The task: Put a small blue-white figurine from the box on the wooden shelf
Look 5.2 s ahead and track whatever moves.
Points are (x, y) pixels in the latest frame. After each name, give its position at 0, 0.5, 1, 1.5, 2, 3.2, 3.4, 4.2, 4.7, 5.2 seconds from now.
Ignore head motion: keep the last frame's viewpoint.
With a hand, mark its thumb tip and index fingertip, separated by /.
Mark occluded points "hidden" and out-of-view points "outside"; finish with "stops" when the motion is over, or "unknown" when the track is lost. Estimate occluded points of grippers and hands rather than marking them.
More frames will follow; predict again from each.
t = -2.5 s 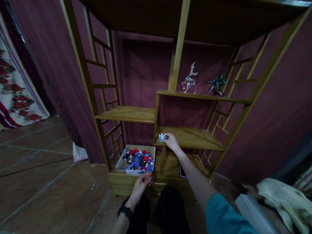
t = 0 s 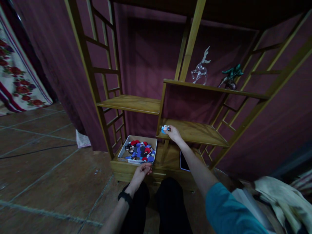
round light-blue figurine base: hidden hidden hidden hidden hidden hidden (142, 147) (129, 142) (120, 140) (117, 141)
left hand: (151, 168)/(152, 166) (149, 167)/(149, 165) (136, 164)/(135, 163) (134, 146)/(134, 145) (137, 145)/(136, 144) (138, 142)/(138, 142) (137, 143)/(137, 143) (130, 143)/(129, 142) (121, 141)/(121, 140) (118, 142)/(118, 141)
right hand: (164, 131)/(165, 129) (165, 130)/(166, 125) (156, 160)/(150, 158) (149, 153)/(145, 151) (151, 150)/(149, 148) (141, 157)/(140, 156) (144, 146)/(144, 146) (151, 145)/(149, 143) (139, 148)/(136, 145) (141, 153)/(138, 153)

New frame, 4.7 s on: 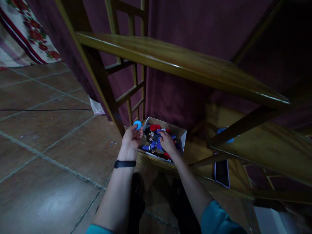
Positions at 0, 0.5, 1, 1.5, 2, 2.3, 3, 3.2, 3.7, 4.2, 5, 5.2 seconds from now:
round light-blue figurine base: (137, 125) (133, 126) (136, 127) (137, 126) (137, 126) (137, 126) (151, 133) (161, 140) (164, 162) (171, 176) (170, 179) (171, 179)
small white figurine with red and blue details: hidden hidden hidden hidden hidden hidden (168, 143) (172, 145) (180, 164) (176, 171) (173, 171) (174, 171)
left hand: (138, 126)/(138, 125) (134, 127)/(134, 125) (136, 127)/(136, 126) (138, 127)/(138, 125) (138, 127)/(137, 126) (138, 127)/(138, 125) (152, 134)/(151, 132) (163, 141)/(161, 138) (165, 162)/(162, 159) (170, 176)/(169, 175) (171, 180)/(168, 179) (170, 179)/(168, 179)
right hand: (161, 138)/(157, 132) (164, 147)/(159, 145) (157, 136)/(153, 132) (156, 135)/(152, 132) (154, 132)/(154, 130) (153, 134)/(154, 130) (169, 146)/(169, 139) (171, 148)/(171, 140) (181, 166)/(180, 157) (178, 173)/(177, 165) (176, 176)/(174, 166) (176, 176)/(174, 166)

